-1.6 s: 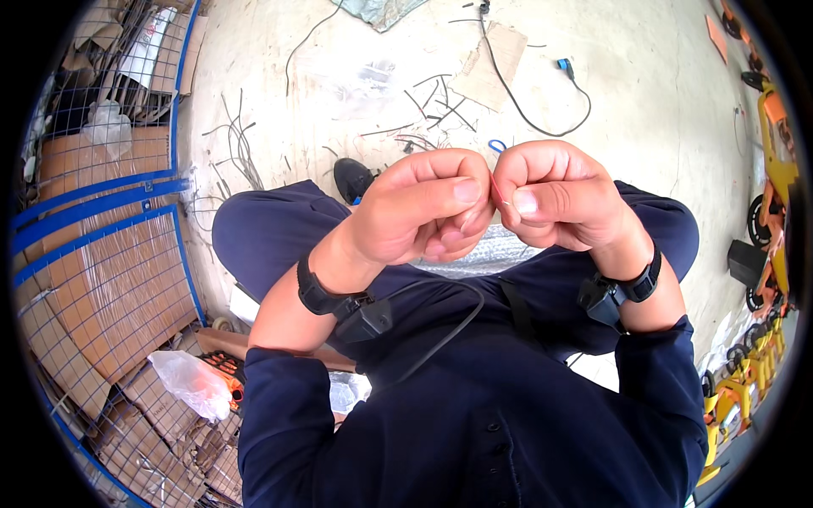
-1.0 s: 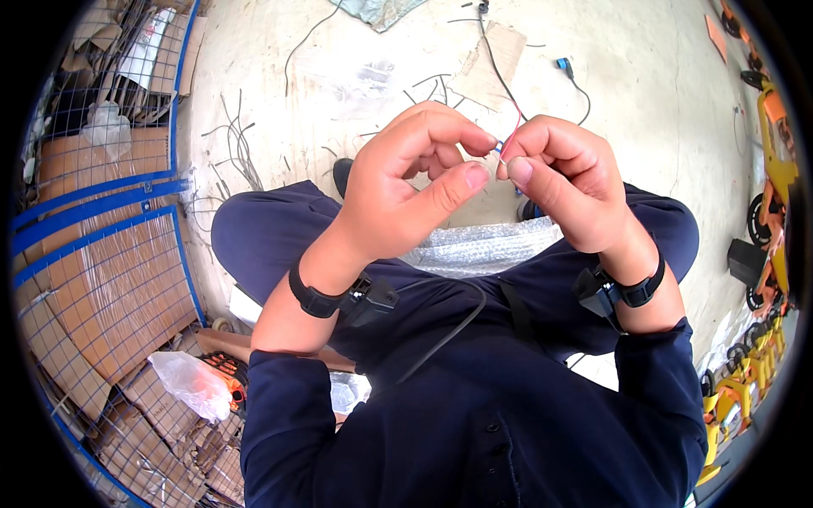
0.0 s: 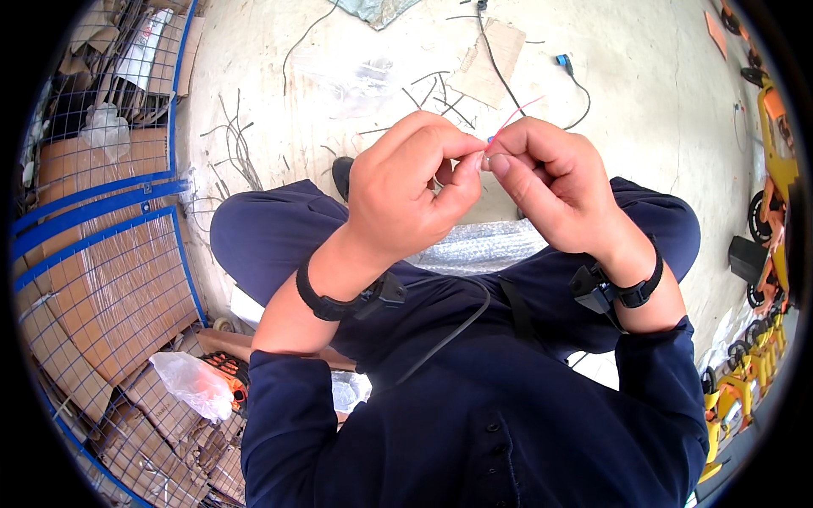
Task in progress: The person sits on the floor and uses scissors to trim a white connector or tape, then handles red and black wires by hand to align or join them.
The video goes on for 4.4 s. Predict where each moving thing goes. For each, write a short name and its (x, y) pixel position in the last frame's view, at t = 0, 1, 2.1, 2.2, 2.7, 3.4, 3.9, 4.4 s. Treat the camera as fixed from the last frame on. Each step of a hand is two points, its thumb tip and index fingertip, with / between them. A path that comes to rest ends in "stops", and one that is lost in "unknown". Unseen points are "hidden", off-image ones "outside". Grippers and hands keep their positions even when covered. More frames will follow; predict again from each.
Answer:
thin red wire: (500, 131) (490, 130) (478, 128) (471, 141) (473, 158) (484, 147) (475, 147) (477, 140)
left hand: (474, 155)/(472, 150) (460, 151)/(475, 138) (465, 140)/(469, 116) (465, 132)/(474, 103) (465, 149)/(460, 157) (467, 153)/(470, 139) (458, 155)/(462, 149) (462, 156)/(463, 149)
right hand: (502, 165)/(499, 167) (494, 153)/(497, 163) (491, 161)/(487, 162) (483, 174)/(477, 180) (488, 175)/(483, 167) (494, 159)/(487, 153) (489, 167)/(480, 157) (492, 162)/(482, 146)

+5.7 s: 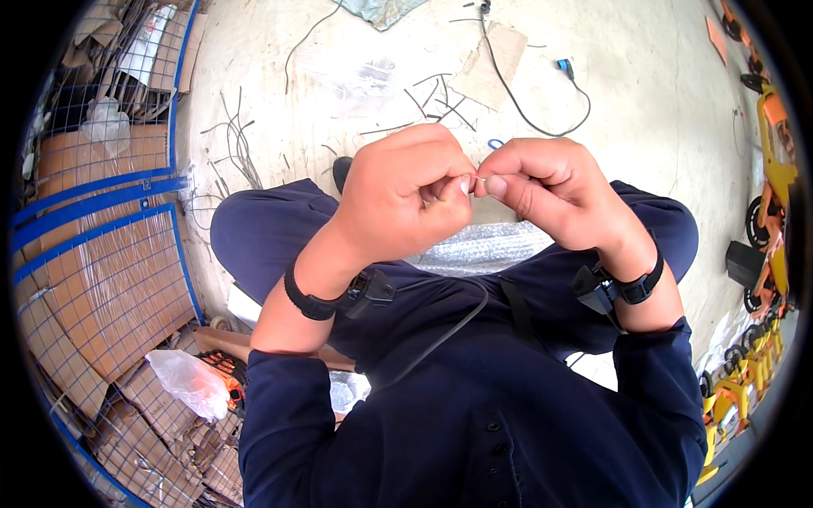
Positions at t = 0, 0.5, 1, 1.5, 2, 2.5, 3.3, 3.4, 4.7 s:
thin red wire: (479, 178) (484, 209) (488, 249) (501, 167) (481, 251) (481, 135) (483, 142) (480, 144) (492, 146)
left hand: (458, 183)/(461, 185) (476, 199)/(463, 217) (450, 183)/(443, 230) (480, 173)/(495, 147) (485, 181)/(476, 175) (468, 154)/(452, 139) (460, 163)/(467, 150) (451, 167)/(461, 155) (466, 156)/(467, 154)
right hand: (496, 185)/(479, 184) (499, 206)/(478, 211) (527, 203)/(504, 215) (519, 187)/(501, 187) (511, 188)/(496, 190) (513, 167)/(498, 170) (495, 165)/(485, 149) (493, 168)/(484, 153) (526, 147)/(517, 167)

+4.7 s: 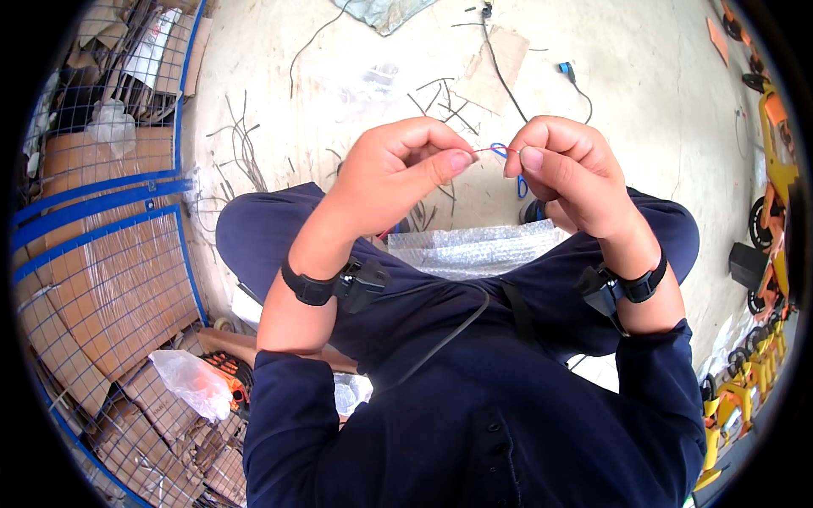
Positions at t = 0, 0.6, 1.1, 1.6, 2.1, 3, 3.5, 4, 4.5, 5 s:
thin red wire: (490, 149) (517, 103) (459, 105) (413, 94) (432, 94) (495, 123) (491, 137) (503, 132) stops
blue-handled scissors: (513, 164) (513, 164) (513, 164) (513, 173) (516, 172) (493, 171) (492, 177) (495, 182) (488, 175) (502, 182)
left hand: (465, 158)/(467, 156) (444, 122)/(447, 115) (442, 106)/(451, 101) (430, 128)/(426, 149) (425, 110)/(444, 118) (460, 136)/(485, 133) (462, 149)/(488, 135) (460, 157)/(490, 139) (449, 155)/(487, 137) (438, 169)/(486, 144)
right hand: (524, 148)/(515, 169) (530, 123)/(505, 123) (509, 101)/(499, 94) (516, 172)/(524, 166) (514, 169)/(521, 169) (495, 148)/(510, 165) (492, 152)/(509, 165) (492, 161)/(510, 171) (489, 153)/(497, 158) (490, 152)/(499, 168)

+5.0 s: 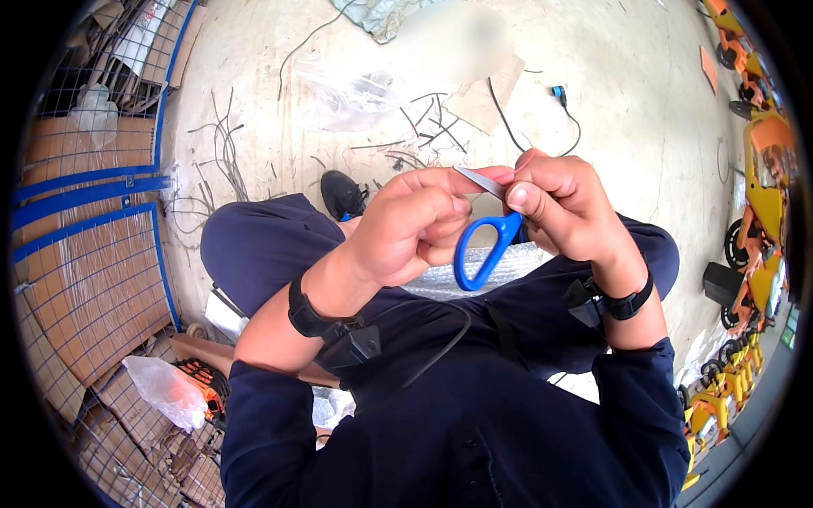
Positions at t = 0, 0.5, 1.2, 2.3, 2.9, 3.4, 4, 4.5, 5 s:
thin red wire: (513, 171) (513, 154) (545, 153) (507, 146) (511, 158) (502, 168) (513, 150) (509, 143) (505, 134)
blue-handled scissors: (507, 216) (504, 212) (504, 215) (501, 215) (499, 217) (557, 168) (503, 217) (512, 216) (546, 182)
left hand: (451, 204)/(499, 181) (459, 197)/(502, 167) (482, 188)/(499, 163) (478, 190)/(491, 187) (479, 199)/(495, 179) (476, 203)/(494, 180) (481, 195)/(499, 183) (474, 189)/(491, 191) (462, 180)/(483, 170)
right hand: (507, 193)/(511, 207) (510, 193)/(510, 198) (510, 197)/(510, 202) (503, 197)/(511, 206) (499, 198)/(507, 204) (551, 156)/(544, 167) (504, 198)/(504, 203) (506, 192)/(507, 197) (551, 154)/(544, 156)

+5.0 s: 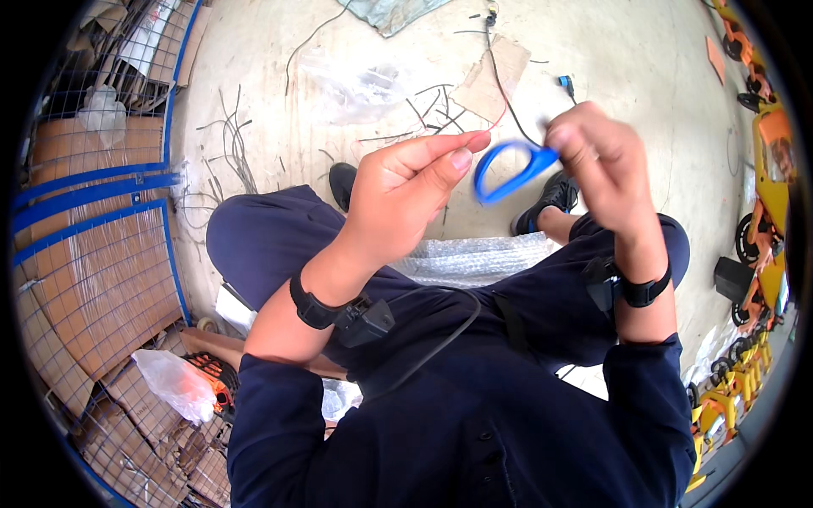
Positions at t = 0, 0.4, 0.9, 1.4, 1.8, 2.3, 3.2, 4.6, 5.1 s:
thin red wire: (503, 113) (505, 125) (493, 132) (512, 134) (495, 139) (512, 126) (508, 133) (510, 150) (501, 129)
blue-handled scissors: (540, 152) (496, 193) (529, 144) (497, 201) (503, 179) (499, 199) (509, 205) (530, 188) (555, 97)
left hand: (461, 160)/(482, 151) (475, 166)/(491, 146) (467, 167)/(481, 145) (477, 174)/(495, 158) (467, 167)/(483, 154) (474, 173)/(488, 161) (472, 170)/(488, 148) (478, 189)/(495, 159) (471, 159)/(490, 143)
right hand: (551, 132)/(544, 136) (500, 175)/(501, 179) (534, 137)/(529, 145) (505, 180)/(504, 184) (520, 152)/(516, 159) (506, 179)/(504, 183) (516, 180)/(512, 183) (539, 163)/(536, 168) (553, 106)/(559, 105)

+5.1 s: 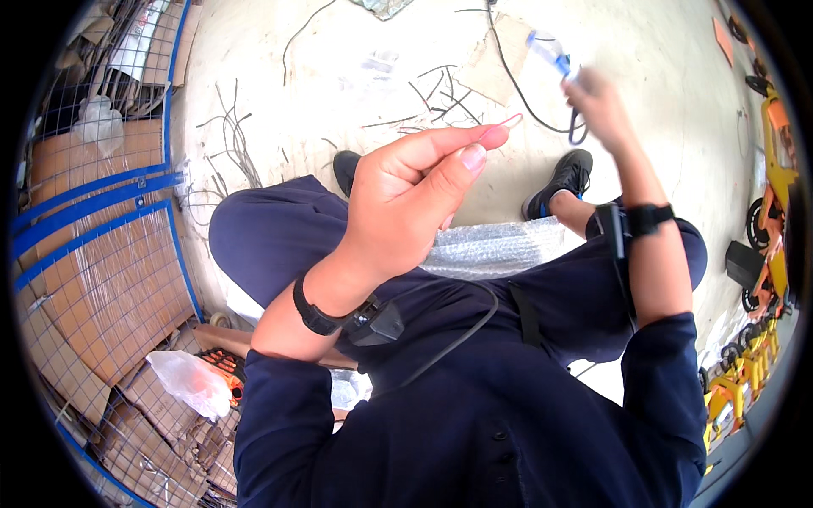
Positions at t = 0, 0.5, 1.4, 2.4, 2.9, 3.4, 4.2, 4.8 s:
thin red wire: (513, 119) (497, 111) (517, 120) (505, 111) (489, 122) (502, 132) (493, 101) (504, 100)
blue-handled scissors: (567, 79) (526, 167) (515, 165) stops
left hand: (480, 153)/(501, 134) (464, 135)/(482, 126) (486, 141)/(503, 125) (485, 145)/(497, 140) (486, 152)/(490, 143) (487, 147)/(499, 142) (473, 140)/(484, 132) (486, 152)/(492, 131)
right hand: (565, 88)/(571, 87) (529, 171)/(530, 166) (533, 127)/(527, 116) (537, 128)/(533, 112) (509, 140)/(506, 124) (514, 131)/(517, 127) (514, 138)/(508, 122) (512, 134)/(506, 134)

